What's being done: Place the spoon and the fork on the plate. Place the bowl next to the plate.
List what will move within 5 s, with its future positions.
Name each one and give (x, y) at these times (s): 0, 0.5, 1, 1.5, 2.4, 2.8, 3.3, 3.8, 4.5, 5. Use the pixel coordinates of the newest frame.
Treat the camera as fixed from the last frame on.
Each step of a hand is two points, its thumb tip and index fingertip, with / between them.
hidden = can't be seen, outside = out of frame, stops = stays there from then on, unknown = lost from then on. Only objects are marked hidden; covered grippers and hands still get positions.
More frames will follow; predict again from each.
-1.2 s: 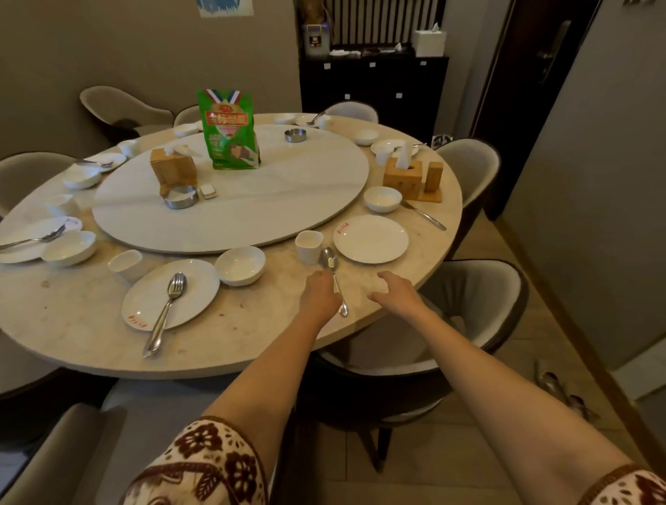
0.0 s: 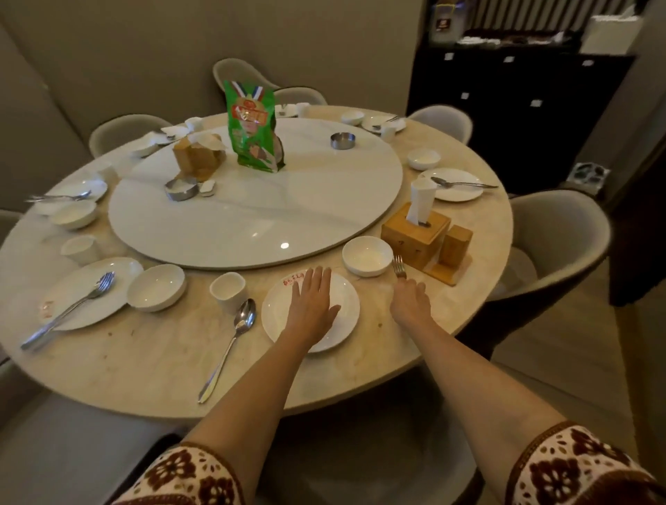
metal spoon: (229, 348) (229, 348) (227, 342) (221, 347) (309, 319) (309, 319) (313, 321) stops
metal fork: (404, 285) (413, 313) (362, 300) (341, 304) (327, 313) (320, 320) (319, 323) stops
small white bowl: (367, 256) (367, 256) (367, 256) (367, 256) (367, 256) (367, 256) (367, 256) (367, 256) (366, 256) (353, 257)
left hand: (338, 303)/(326, 267) (291, 328)/(278, 295) (232, 350)/(230, 331) (222, 353)/(226, 342) (313, 325)/(310, 323) (310, 323)/(311, 322) (313, 330)/(315, 323) (310, 307)/(308, 300) (366, 278)/(346, 247) (349, 281)/(332, 253)
right hand: (402, 295)/(401, 281) (413, 305)/(416, 300) (366, 302)/(365, 303) (346, 306)/(344, 303) (332, 314)/(327, 313) (325, 319)/(320, 322) (325, 323)/(319, 324) (343, 292)/(340, 294) (387, 259)/(385, 249) (378, 260)/(375, 250)

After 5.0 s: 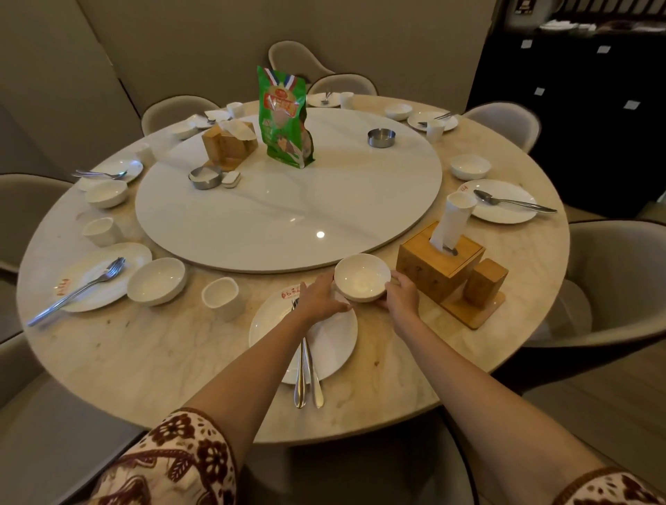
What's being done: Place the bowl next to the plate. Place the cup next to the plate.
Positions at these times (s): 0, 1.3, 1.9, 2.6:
small white cup: (223, 298) (223, 297) (232, 291) (252, 286)
left hand: (351, 305)/(338, 270) (210, 308)/(201, 290) (234, 308)/(217, 289) (265, 301)/(234, 289)
right hand: (389, 285)/(388, 271) (213, 386)/(215, 358) (203, 406)/(208, 367) (209, 404)/(215, 367)

